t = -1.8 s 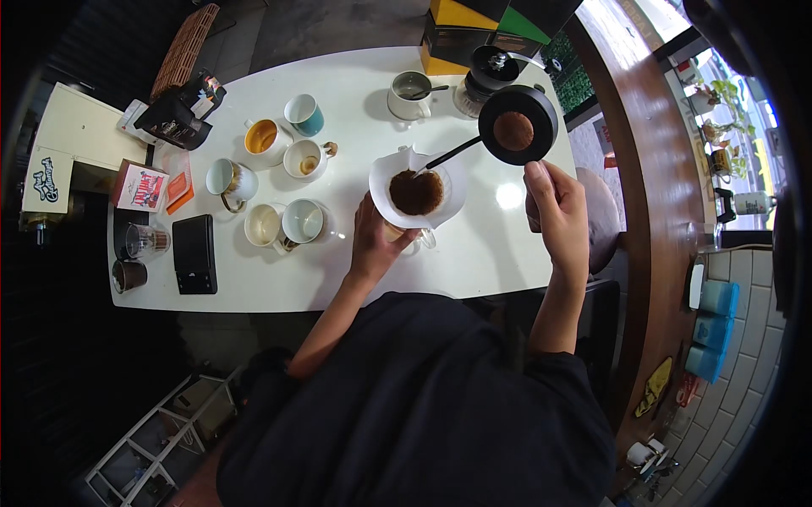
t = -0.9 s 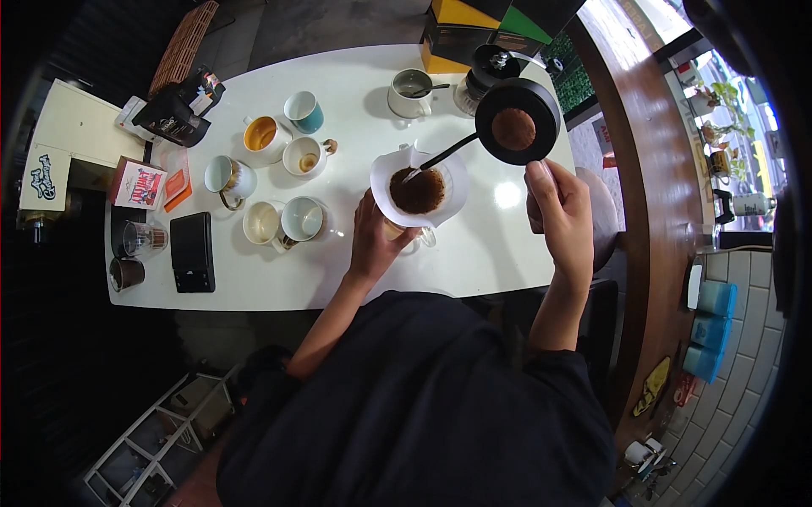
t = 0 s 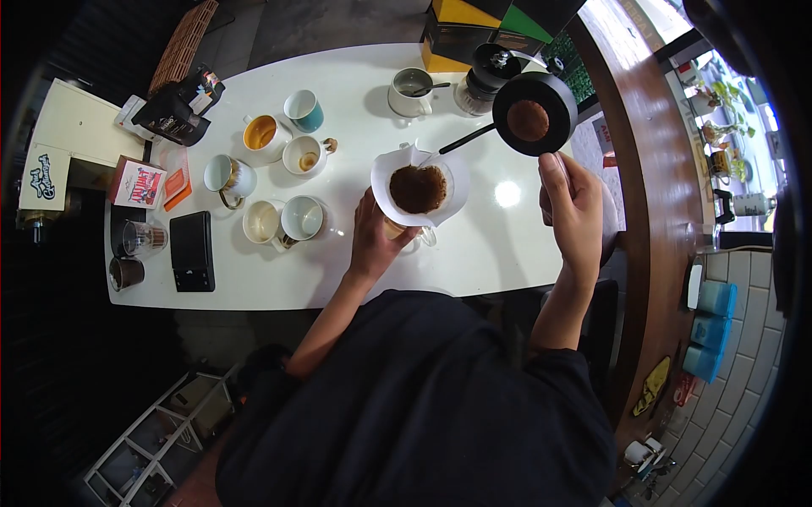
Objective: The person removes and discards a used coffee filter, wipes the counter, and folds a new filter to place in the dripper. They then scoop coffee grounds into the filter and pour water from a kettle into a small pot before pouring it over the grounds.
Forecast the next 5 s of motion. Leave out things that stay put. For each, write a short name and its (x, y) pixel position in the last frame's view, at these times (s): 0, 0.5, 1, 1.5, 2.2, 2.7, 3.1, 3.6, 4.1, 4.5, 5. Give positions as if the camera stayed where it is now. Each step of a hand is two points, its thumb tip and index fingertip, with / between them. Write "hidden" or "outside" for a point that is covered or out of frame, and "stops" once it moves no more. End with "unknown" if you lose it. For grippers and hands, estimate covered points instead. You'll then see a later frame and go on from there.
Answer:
small black gooseneck pot with wooden handle: (534, 113) (539, 111) (539, 112) (533, 111) (521, 112) (519, 110) (514, 105) stops
round black lid with wooden knob: (528, 120) (531, 121) (528, 126) (520, 127) (504, 130) (503, 130) (497, 127) (493, 129) (492, 129) (492, 132) (487, 137)
right hand: (540, 156)/(541, 188) (543, 158)/(544, 189) (540, 161)/(545, 190) (534, 162)/(539, 187) (520, 165)/(530, 188) (520, 163)/(528, 185) (515, 161)/(527, 185) (513, 163)/(527, 188) stops

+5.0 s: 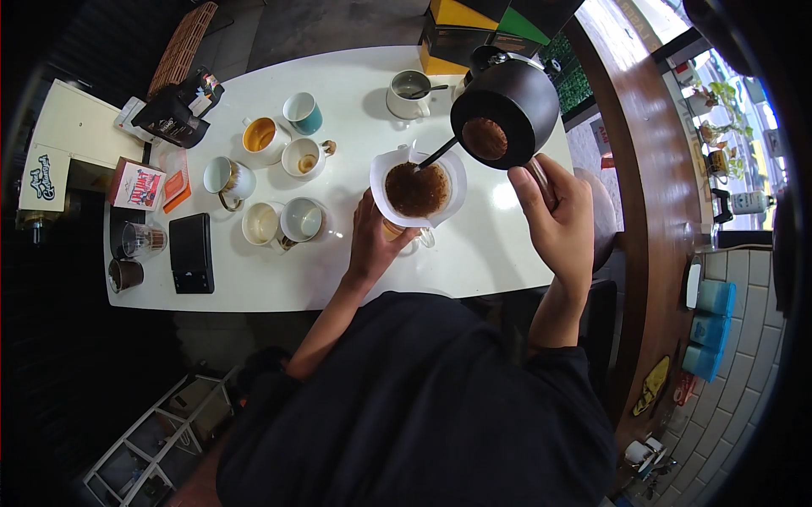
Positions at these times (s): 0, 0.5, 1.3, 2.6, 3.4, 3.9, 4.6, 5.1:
small black gooseneck pot with wooden handle: (507, 109) (506, 109) (503, 119) (525, 137) (538, 235) (524, 246) stops
round black lid with wooden knob: (485, 138) (483, 139) (473, 159) (512, 164) (544, 228) (529, 241) (526, 243) (537, 256)
right hand: (507, 167)/(532, 196) (507, 171)/(515, 174) (503, 189)/(514, 176) (526, 191)/(540, 213) (548, 249)/(535, 273) (530, 263)/(515, 283) (522, 276)/(501, 288) (543, 270)/(554, 255)

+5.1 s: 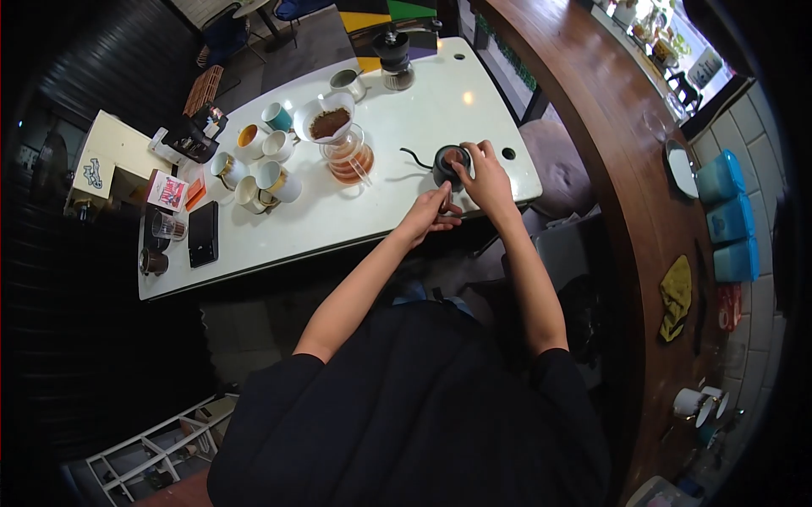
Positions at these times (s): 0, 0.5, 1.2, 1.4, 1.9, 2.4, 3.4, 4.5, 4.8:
round black lid with wooden knob: (453, 158) (453, 158) (488, 164) stops
steel and black electric kettle: hidden hidden hidden hidden (551, 475) (551, 475) (555, 478) (548, 504) (562, 469)
left hand: (446, 183)/(454, 200) (453, 180)/(457, 196) (426, 191)/(427, 202) (411, 199)/(408, 210) (447, 227)/(430, 236) (559, 383)/(554, 386) (555, 452)/(547, 451) (564, 433)/(564, 426) (590, 438)/(597, 417)
right hand: (457, 165)/(465, 150) (446, 161)/(454, 153) (486, 165)/(491, 159) (486, 166)/(493, 160) (545, 187)/(547, 195) (572, 495)/(573, 499) (538, 496)/(530, 497) outside outside

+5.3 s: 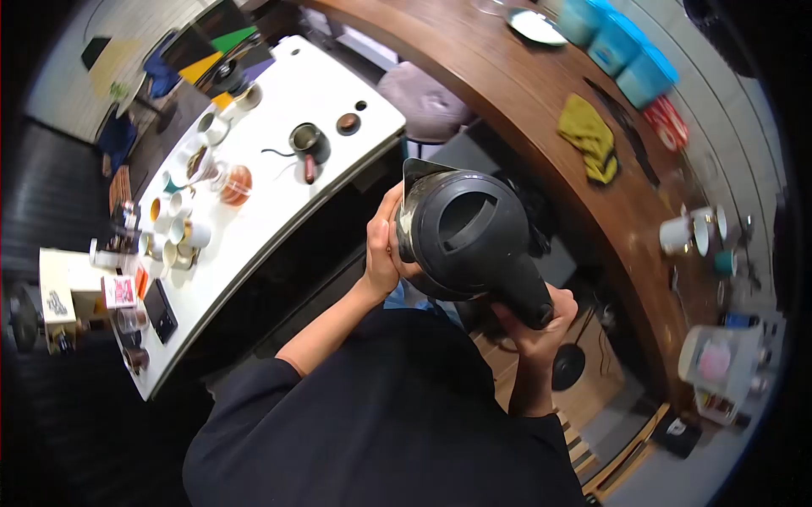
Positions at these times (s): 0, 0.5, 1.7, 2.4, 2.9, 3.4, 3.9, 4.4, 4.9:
steel and black electric kettle: (462, 234) (360, 169) (351, 149) (346, 140) (340, 137) (334, 136) stops
left hand: (383, 218)/(415, 181) (255, 185)/(263, 166) (309, 172)/(323, 180) (307, 169)/(321, 179) (307, 169)/(320, 178) (307, 167)/(321, 177) (307, 167)/(319, 177) (306, 170)/(320, 178) (305, 177)/(315, 184)
right hand: (489, 308)/(503, 293) (370, 187)/(380, 180) (336, 142)/(355, 138) (325, 127)/(345, 117) (316, 121)/(335, 112) (309, 118)/(327, 110) stops

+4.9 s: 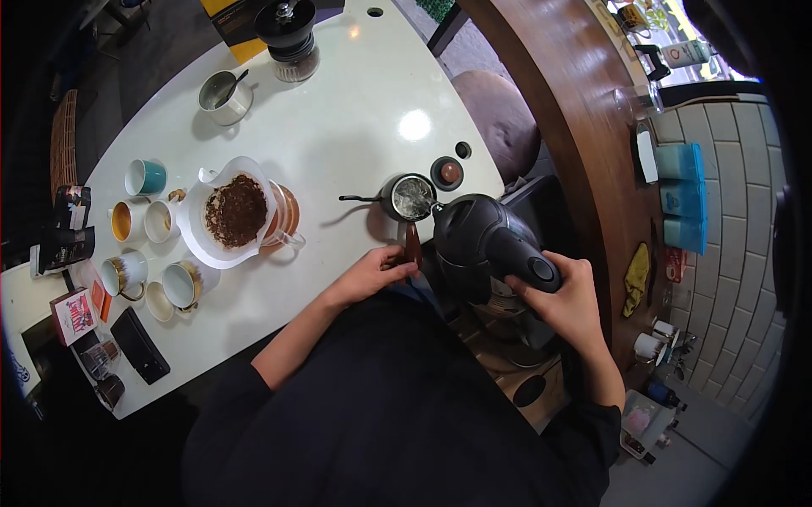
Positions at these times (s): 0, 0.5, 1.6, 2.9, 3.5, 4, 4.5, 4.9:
steel and black electric kettle: (480, 246) (479, 248) (474, 244) (562, 406) (558, 416) (553, 412) stops
left hand: (417, 266)/(417, 267) (415, 265)/(418, 264) (412, 280)/(410, 283) (535, 405)/(524, 402) (537, 414)/(536, 410) (541, 418)/(539, 414) (544, 408)/(534, 410) (543, 406)/(532, 409)
right hand: (512, 279)/(529, 263) (511, 283)/(526, 270) (505, 280)/(518, 269) (558, 435)/(554, 433) (552, 436)/(547, 434) (549, 431)/(543, 429) (550, 427)/(544, 426) (543, 428)/(538, 427)

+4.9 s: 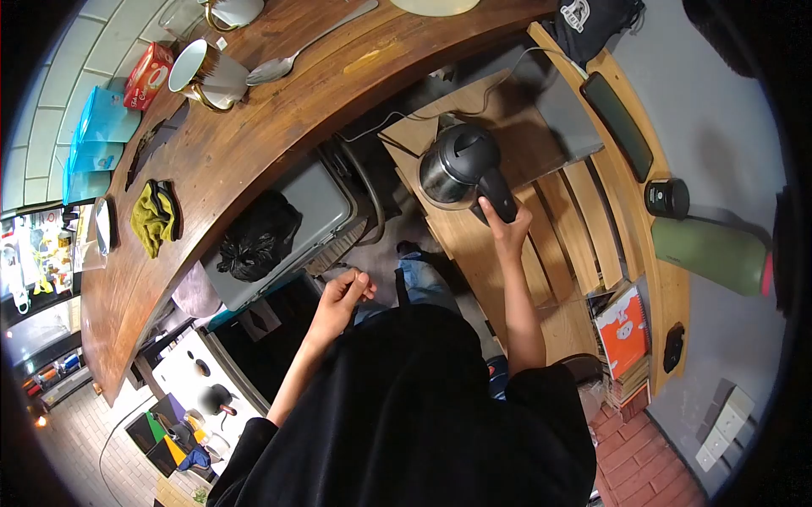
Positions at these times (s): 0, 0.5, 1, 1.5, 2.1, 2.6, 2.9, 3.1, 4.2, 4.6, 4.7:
round black lid with wooden knob: (202, 368) (202, 368) (202, 368) (202, 368) (202, 368) (201, 371) (184, 389) (186, 398) (201, 415) stops
left hand: (364, 275)/(373, 292) (360, 279)/(369, 293) (357, 287)/(365, 299) (279, 345)/(296, 351) (258, 437)/(264, 434) (239, 438)/(245, 435) (237, 426)/(241, 422) (235, 422)/(239, 419) (236, 415)/(239, 406) stops
right hand: (482, 199)/(486, 201) (481, 204)/(486, 202) (492, 224)/(518, 207) (268, 341)/(266, 337) (200, 376)/(191, 379) (201, 379)/(194, 379) (184, 397)/(176, 396) (185, 406)/(177, 406) (201, 425)/(192, 424) stops

